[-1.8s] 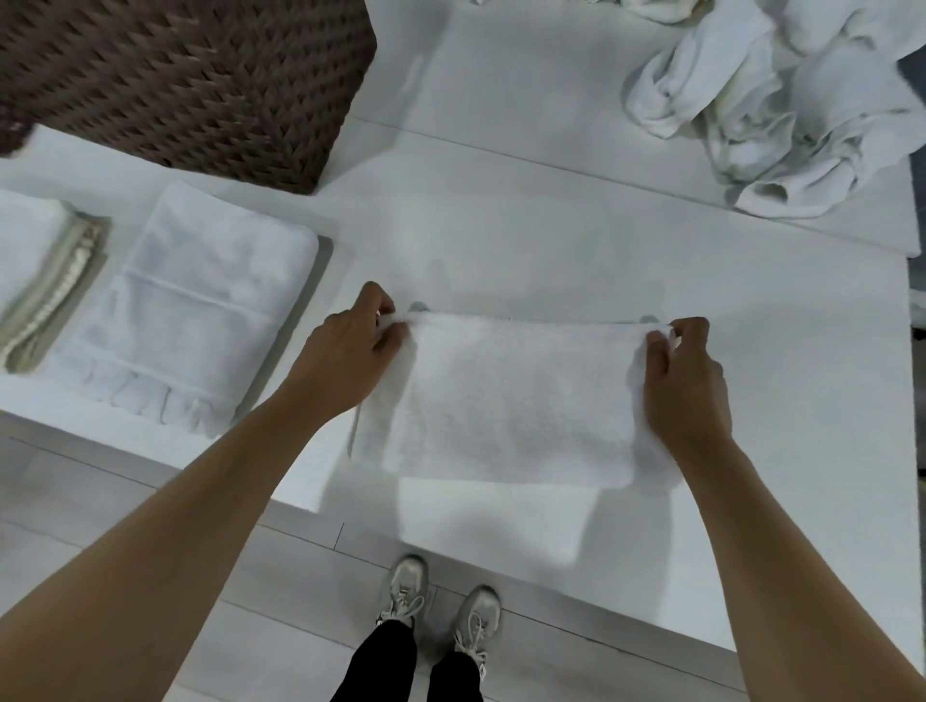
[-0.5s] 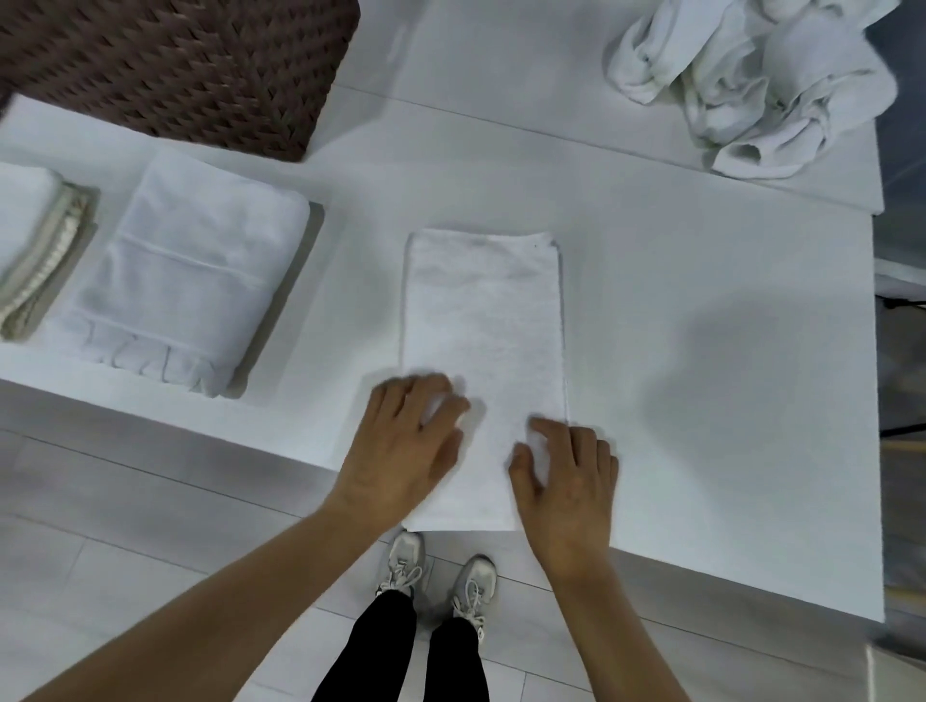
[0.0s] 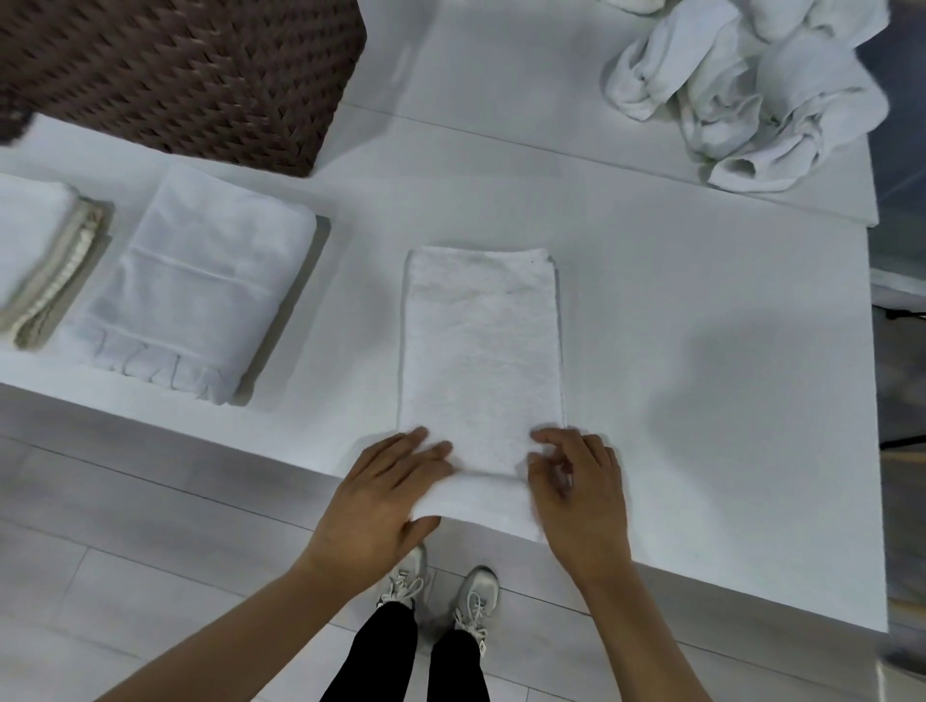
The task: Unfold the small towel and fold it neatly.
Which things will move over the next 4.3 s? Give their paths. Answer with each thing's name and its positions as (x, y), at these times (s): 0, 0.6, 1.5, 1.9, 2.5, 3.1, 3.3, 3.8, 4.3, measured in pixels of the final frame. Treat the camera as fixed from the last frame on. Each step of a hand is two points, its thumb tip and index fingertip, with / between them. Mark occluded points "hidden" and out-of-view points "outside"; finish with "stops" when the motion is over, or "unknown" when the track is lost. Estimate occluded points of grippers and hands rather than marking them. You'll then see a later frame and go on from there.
small white towel: (482, 388) (472, 443) (477, 448) (468, 509) (243, 435) outside outside outside outside
left hand: (441, 509)/(452, 463) (400, 400)/(406, 413) (406, 469)/(378, 463) (375, 548)/(368, 541) outside outside outside outside outside
right hand: (534, 458)/(533, 440) (523, 482)/(522, 452) (533, 468)/(558, 464) (528, 530)/(529, 553) (171, 435)/(185, 449) outside outside outside outside

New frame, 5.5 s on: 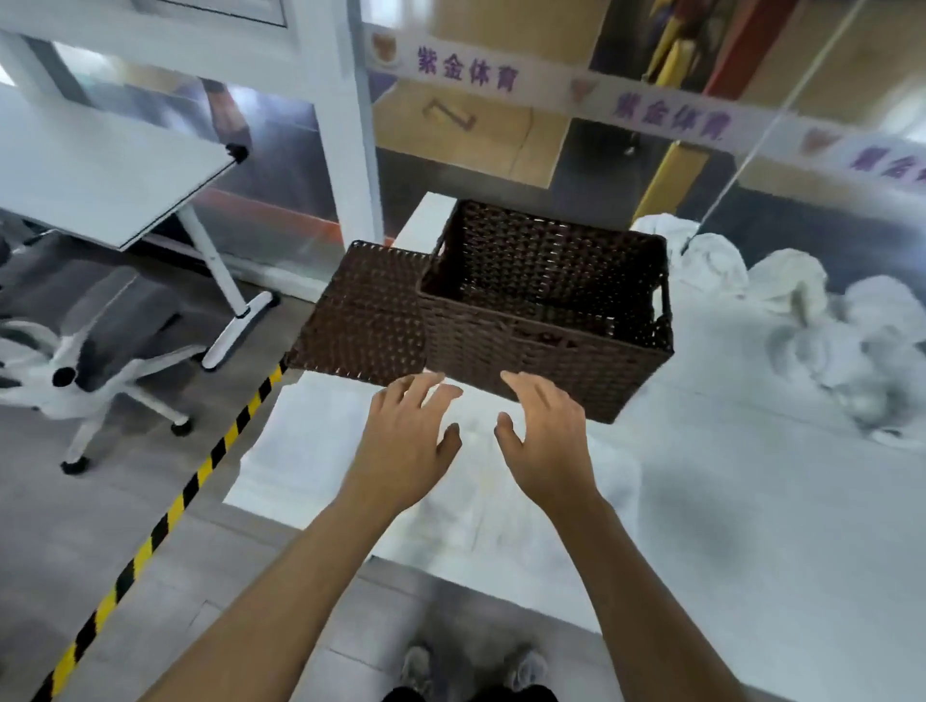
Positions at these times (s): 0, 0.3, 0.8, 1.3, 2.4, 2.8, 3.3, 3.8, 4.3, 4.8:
white towel with gray label: (832, 365) (832, 365) (832, 365) (832, 365) (823, 363) (793, 386) (785, 401) (884, 412) (925, 408) outside
left hand: (448, 431)/(453, 398) (600, 462)/(606, 430) (829, 556)/(825, 523) (862, 469)/(858, 450) (814, 389)/(823, 370) (776, 421)/(785, 403) (798, 434)/(786, 410) (898, 383)/(893, 380) outside outside
right hand: (508, 418)/(511, 380) (671, 476)/(680, 433) (911, 593)/(920, 548) outside (877, 392)/(879, 370) (853, 409)/(842, 382) (839, 423)/(835, 417) (925, 404)/(921, 381) outside outside

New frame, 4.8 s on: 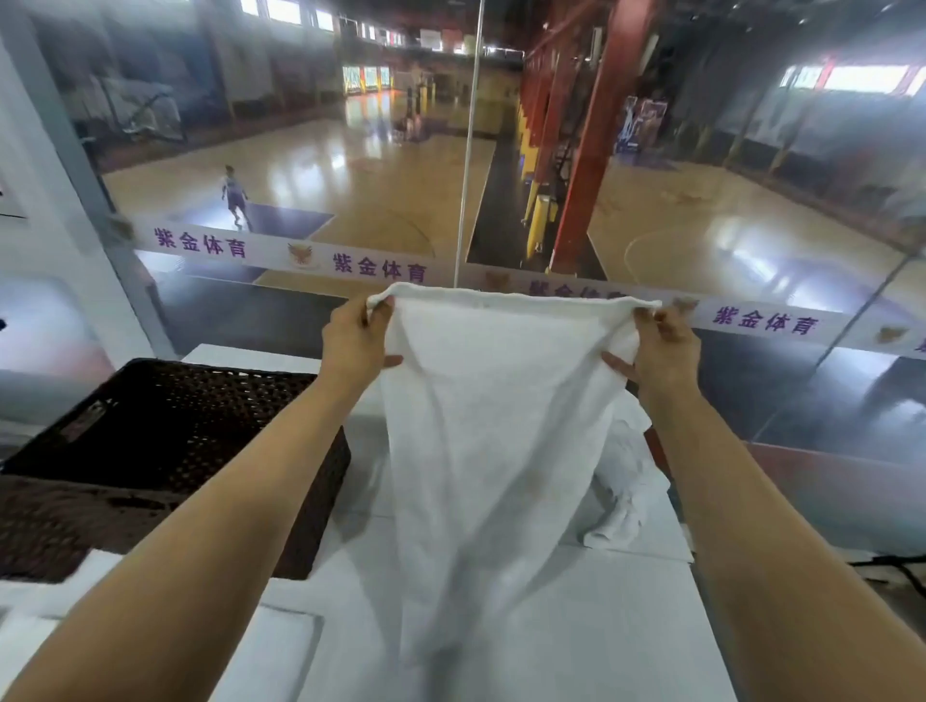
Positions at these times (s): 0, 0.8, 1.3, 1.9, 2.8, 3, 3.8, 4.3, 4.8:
white towel with gray label: (492, 441) (499, 384) (462, 668) outside (465, 664) (464, 664) (459, 672) (459, 694) outside
left hand: (390, 295)/(393, 302) (376, 340)/(388, 352) (343, 671)/outside outside (365, 583)/(349, 610) (370, 569)/(362, 593) outside outside outside
right hand: (640, 309)/(636, 308) (636, 365)/(627, 354) (607, 698)/outside outside (559, 581)/(553, 591) (549, 572)/(544, 585) outside/(556, 662) outside outside

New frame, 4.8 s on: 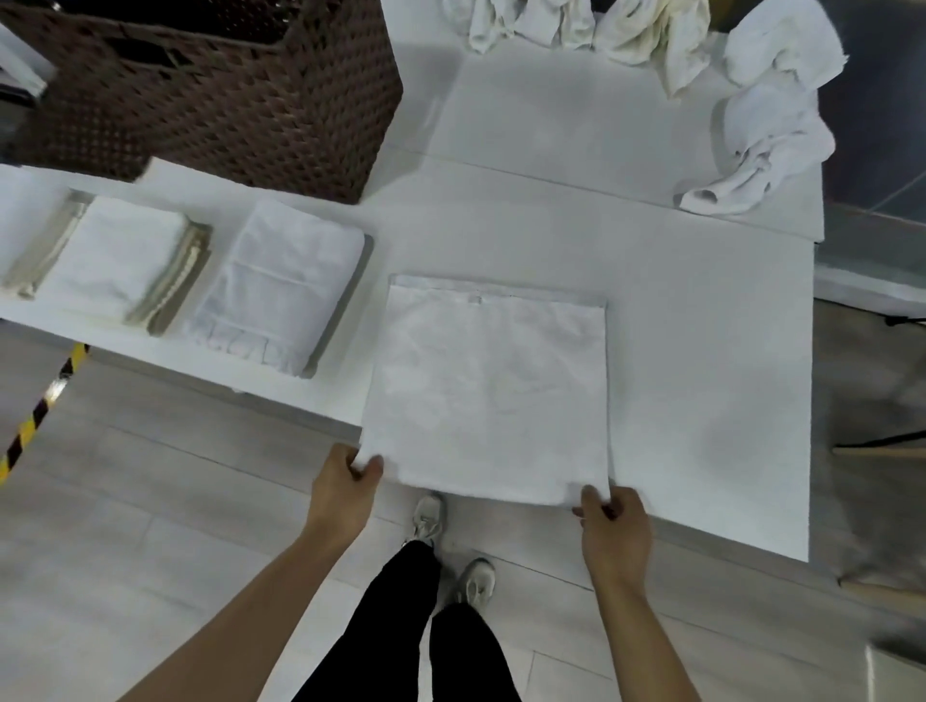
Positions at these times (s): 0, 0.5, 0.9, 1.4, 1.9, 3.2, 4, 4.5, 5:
white towel with gray label: (492, 394) (481, 384) (483, 359) (487, 359) (487, 380) (470, 414) (455, 412) (448, 478) (297, 379)
left hand: (378, 456)/(364, 470) (352, 413)/(362, 407) (402, 318)/(392, 310) (459, 392)/(470, 358) (473, 423)/(469, 387) (429, 383)/(430, 393) (416, 429)/(397, 419) (383, 484)/(383, 462) (218, 398)/(214, 377)
right hand: (592, 486)/(592, 494) (616, 436)/(620, 431) (589, 346)/(605, 333) (552, 369)/(550, 335) (506, 444)/(509, 435) (506, 447)/(503, 423) (503, 421)/(523, 407) (499, 477)/(492, 476) (358, 365)/(349, 363)

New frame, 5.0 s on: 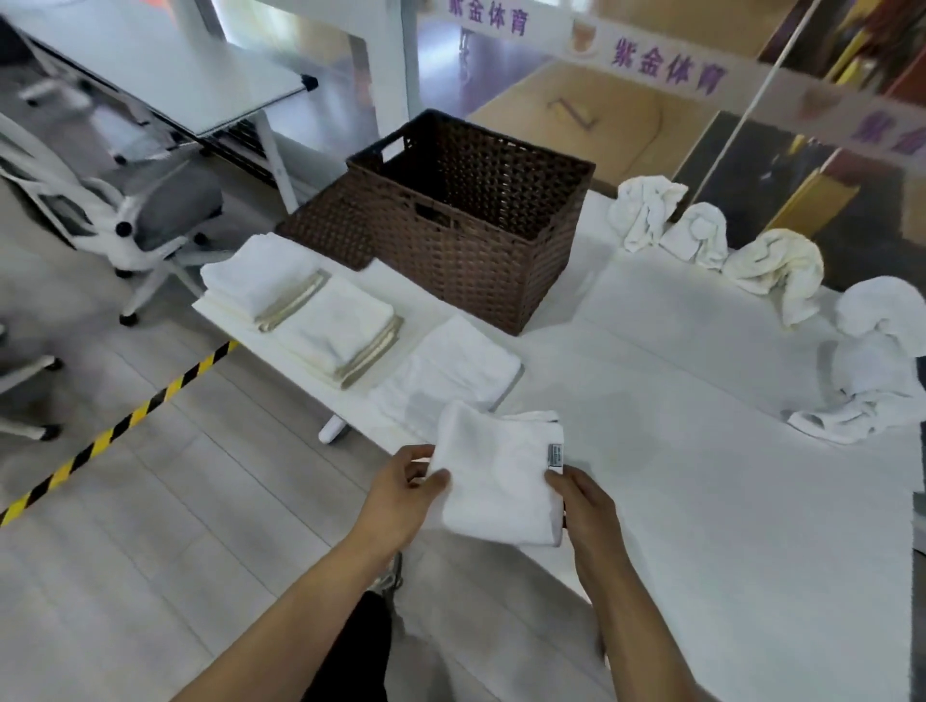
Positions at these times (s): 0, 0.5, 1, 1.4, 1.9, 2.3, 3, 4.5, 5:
white towel with gray label: (499, 475) (373, 369) (338, 316) (335, 328) (336, 321) (349, 320) stops
white towel with blue label: (868, 391) (868, 391) (868, 391) (868, 391) (868, 391) (868, 391) (868, 391) (868, 391) (831, 411)
left hand: (444, 470)/(441, 453) (318, 364)/(315, 357) (308, 334)/(295, 327) (311, 342)/(291, 319) (308, 337)/(307, 318) (318, 291)/(325, 270) (520, 337)/(538, 315) (832, 435)/(856, 417) (763, 463)/(791, 450)
right hand: (546, 479)/(540, 475) (401, 347)/(396, 350) (357, 283)/(351, 279) (356, 305)/(357, 284) (351, 321)/(352, 301) (373, 279)/(379, 254) (599, 375)/(621, 343) (903, 459)/(909, 443) (855, 431)/(869, 417)

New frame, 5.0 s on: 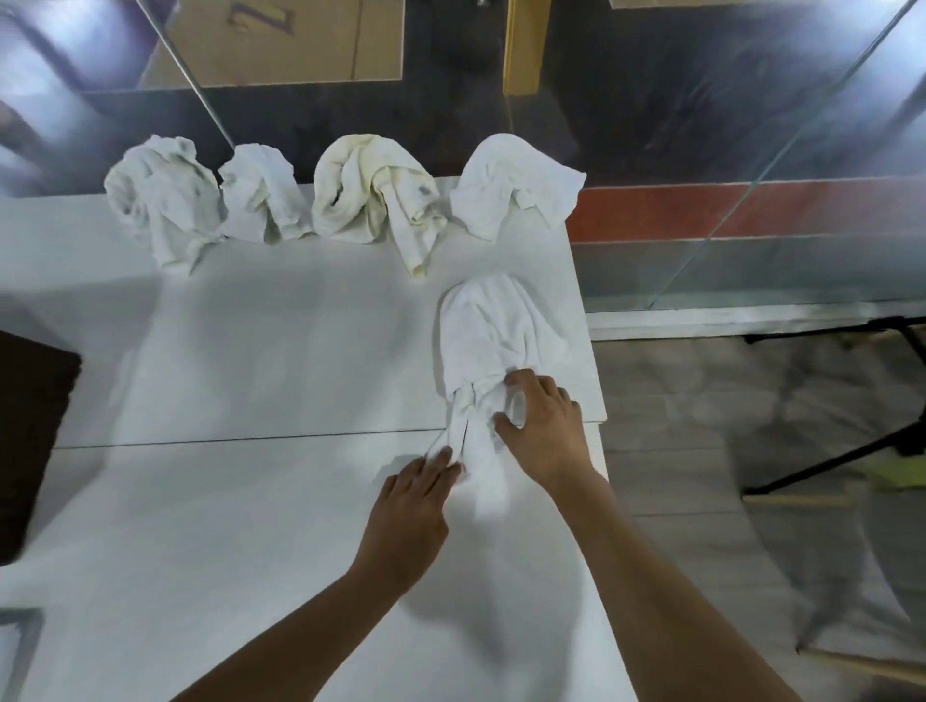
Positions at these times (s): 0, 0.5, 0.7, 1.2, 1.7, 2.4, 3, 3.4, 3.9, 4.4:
white towel with blue label: (492, 369) (408, 432) (395, 471) (353, 562) (251, 674) (112, 617) outside (82, 398) outside outside
left hand: (427, 521)/(454, 475) (390, 594)/(397, 559) (349, 547)/(330, 473) (204, 517)/(221, 498) outside outside unknown
right hand: (497, 417)/(507, 383) (433, 483)/(423, 440) (417, 516)/(408, 477) (331, 592)/(341, 594) outside outside unknown

